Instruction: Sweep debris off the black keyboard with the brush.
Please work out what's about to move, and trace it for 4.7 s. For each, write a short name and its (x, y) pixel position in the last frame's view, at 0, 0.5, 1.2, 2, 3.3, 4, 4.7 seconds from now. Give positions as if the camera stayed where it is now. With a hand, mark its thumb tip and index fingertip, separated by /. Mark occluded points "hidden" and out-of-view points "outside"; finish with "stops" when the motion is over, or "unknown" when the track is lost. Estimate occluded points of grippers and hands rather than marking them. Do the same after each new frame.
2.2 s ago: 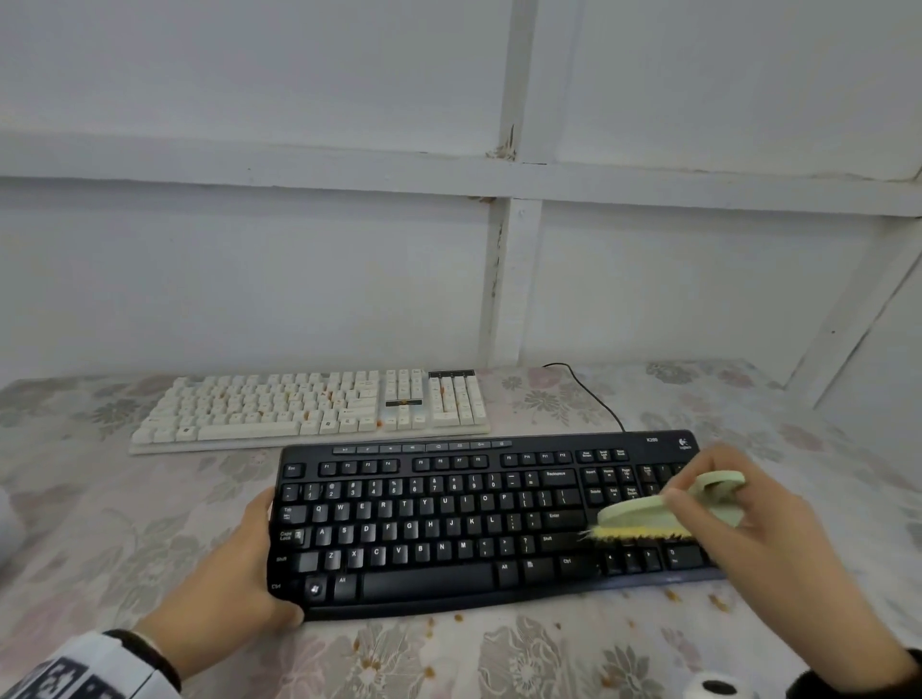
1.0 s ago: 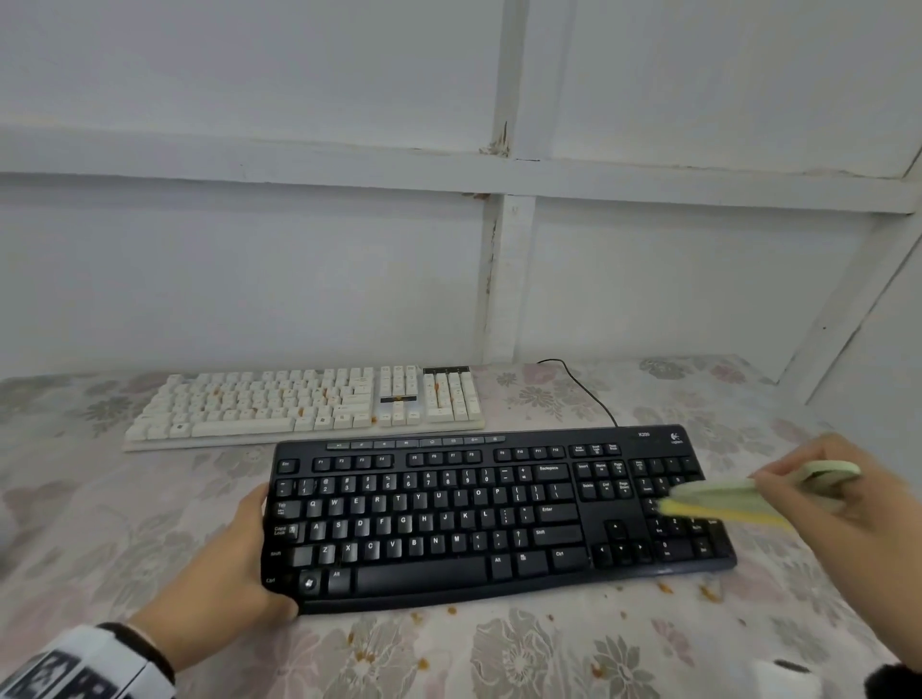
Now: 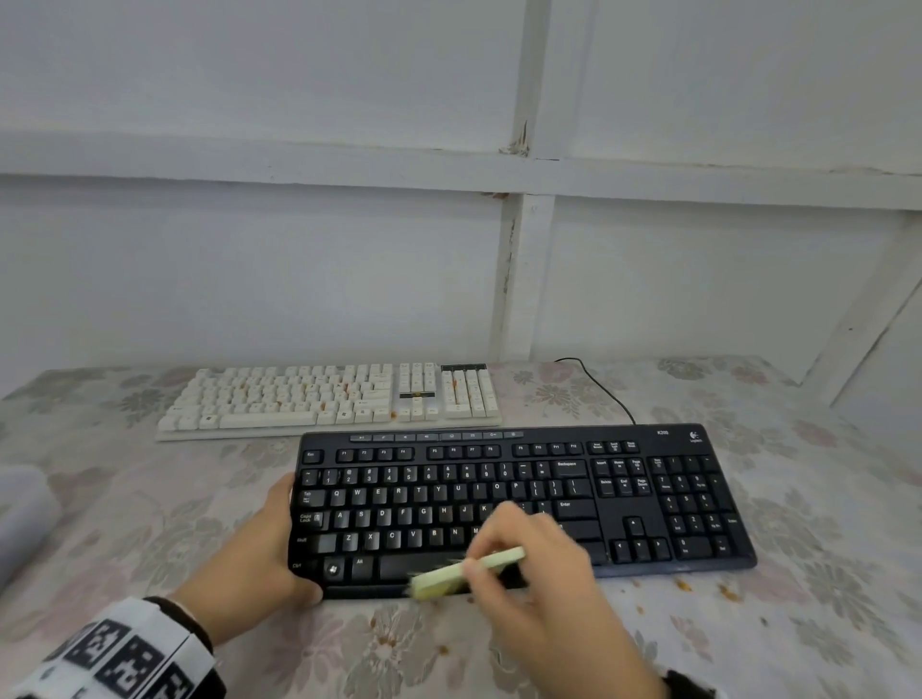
green hand brush with yellow bristles: (458, 575) (579, 553) (652, 551) (744, 545) (845, 539) (820, 521) (795, 498)
black keyboard: (516, 504) (512, 505) (507, 507) (505, 509) (501, 509) (509, 511) (495, 515)
left hand: (320, 593)/(325, 471) (319, 592)/(329, 472) (316, 597)/(325, 473) (317, 601)/(326, 476) (307, 643)/(346, 496) (322, 603)/(341, 484) (317, 619)/(325, 502)
right hand: (461, 567)/(467, 558) (590, 526)/(604, 537) (665, 531)/(678, 547) (755, 530)/(766, 537) (864, 521)/(870, 524) (906, 540)/(804, 490) (877, 523)/(815, 476)

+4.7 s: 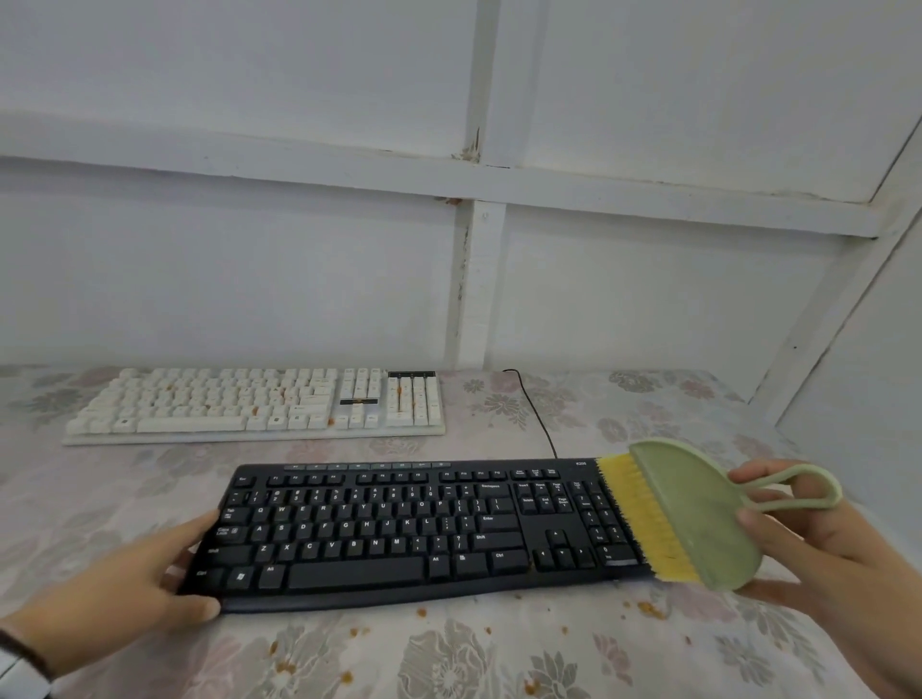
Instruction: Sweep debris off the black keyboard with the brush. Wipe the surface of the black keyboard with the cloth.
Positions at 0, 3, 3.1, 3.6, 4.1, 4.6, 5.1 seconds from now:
green hand brush with yellow bristles: (694, 512) outside stops
black keyboard: (421, 529) (396, 520) stops
small grey cloth: hidden hidden hidden hidden outside (230, 421) (420, 509)
left hand: (206, 643)/(234, 513) outside outside outside outside outside (134, 576)/(179, 442)
right hand: (770, 539)/(727, 490) outside outside outside outside (272, 363)/(248, 360) (453, 463)/(425, 453)

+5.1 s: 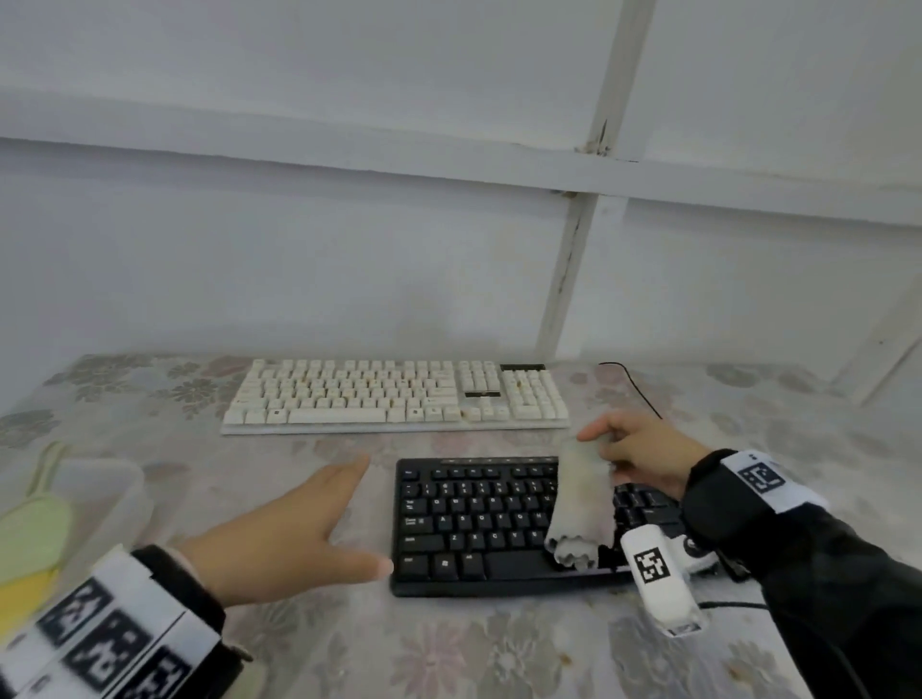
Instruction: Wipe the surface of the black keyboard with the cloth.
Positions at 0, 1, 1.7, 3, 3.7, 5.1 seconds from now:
black keyboard: (547, 522) (569, 527) (627, 507) (632, 507) (603, 523) (599, 523)
small grey cloth: (582, 502) (564, 486) (408, 460) (423, 447) (649, 454) (696, 428)
left hand: (411, 567)/(380, 437) (473, 583)/(415, 456) (458, 584)/(438, 479) (452, 586)/(442, 489) stops
right hand: (610, 458)/(584, 449) (579, 481)/(562, 479) (413, 458)/(410, 445) (424, 438)/(425, 435) (644, 445)/(640, 451) (676, 417)/(673, 421)

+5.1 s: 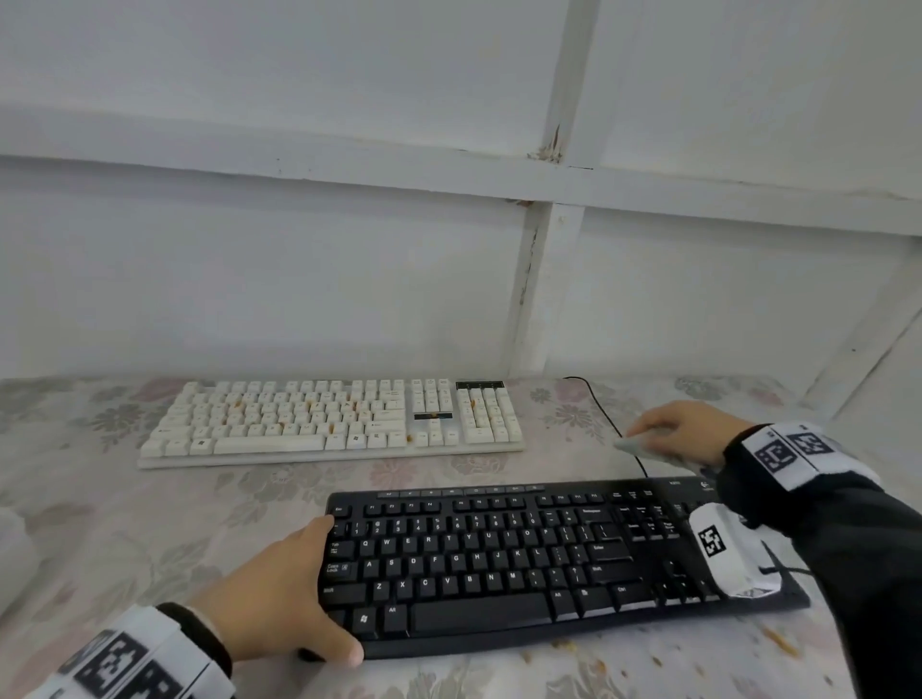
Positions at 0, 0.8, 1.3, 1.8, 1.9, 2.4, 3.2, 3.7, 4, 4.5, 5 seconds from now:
black keyboard: (547, 559) (547, 560) (542, 560) (569, 540) (580, 545) (545, 562) (491, 566) (538, 564) (487, 563) (503, 566) (540, 564)
small grey cloth: (651, 453) (685, 477) (527, 454) (374, 499) (409, 498) (571, 489) (452, 492) (588, 481) (440, 476) (464, 495) (671, 484)
left hand: (369, 651)/(373, 528) (366, 656)/(369, 523) (365, 648)/(362, 527) (356, 649)/(356, 527) (356, 649)/(357, 528) (358, 649)/(357, 526) (358, 641)/(360, 516) stops
right hand: (631, 441)/(629, 445) (694, 462)/(666, 466) (516, 447)/(511, 452) (376, 488)/(391, 497) (400, 484)/(421, 496) (557, 468)/(577, 491) (440, 483)/(451, 493) (587, 458)/(582, 469) (428, 474)/(426, 469) (460, 480)/(468, 489) (662, 472)/(669, 486)

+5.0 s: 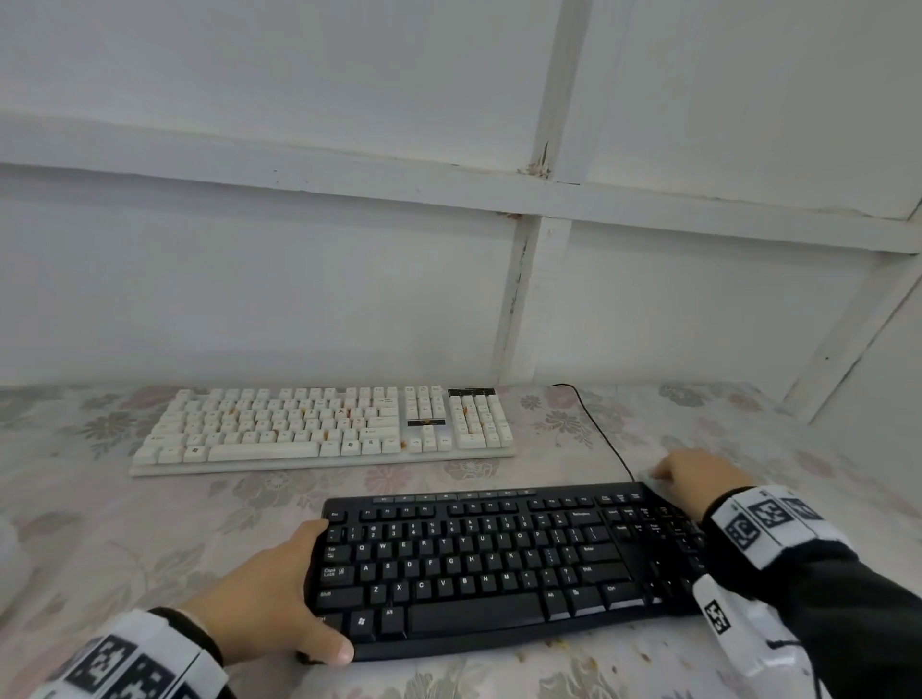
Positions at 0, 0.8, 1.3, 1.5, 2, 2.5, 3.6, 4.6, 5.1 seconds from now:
black keyboard: (533, 565) (537, 565) (526, 563) (568, 548) (595, 554) (488, 564) (470, 569) (533, 565) (534, 566)
small grey cloth: (657, 487) (657, 485) (476, 484) (351, 514) (406, 512) (433, 496) (421, 495) (525, 504) (612, 507)
left hand: (357, 646)/(352, 522) (357, 650)/(344, 515) (354, 647)/(348, 518) (347, 652)/(338, 518) (344, 654)/(343, 515) (344, 660)/(344, 519) stops
right hand: (648, 476)/(654, 489) (656, 474)/(655, 475) (468, 477)/(460, 471) (342, 508)/(361, 515) (423, 509)/(433, 521) (423, 484)/(432, 492) (411, 483)/(417, 483) (541, 500)/(543, 511) (610, 495)/(588, 494)

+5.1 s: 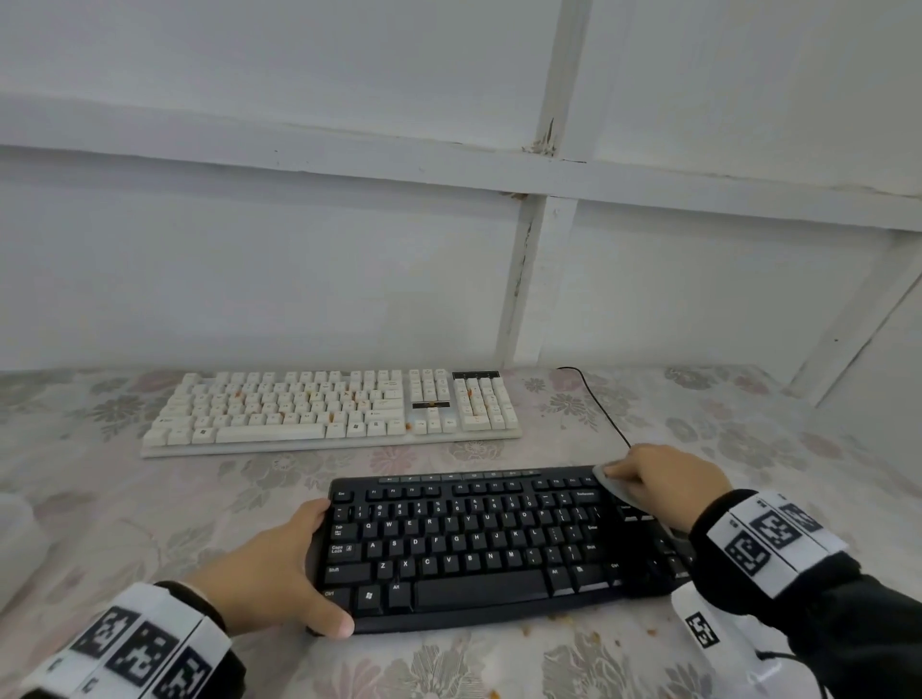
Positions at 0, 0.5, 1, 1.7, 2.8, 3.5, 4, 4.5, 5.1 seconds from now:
black keyboard: (539, 543) (538, 542) (537, 543) (541, 542) (495, 547) (585, 534) (539, 543) (537, 542) (532, 546)
small grey cloth: (617, 487) (673, 481) (537, 487) (687, 476) (469, 505) (388, 515) (523, 501) (583, 501) (510, 509)
right hand: (614, 476)/(592, 475) (658, 467)/(652, 474) (539, 475)/(528, 478) (675, 458)/(690, 484) (471, 484)/(493, 504) (404, 499)/(418, 512) (519, 479)/(540, 499) (629, 514)/(612, 515) (538, 508)/(536, 525)

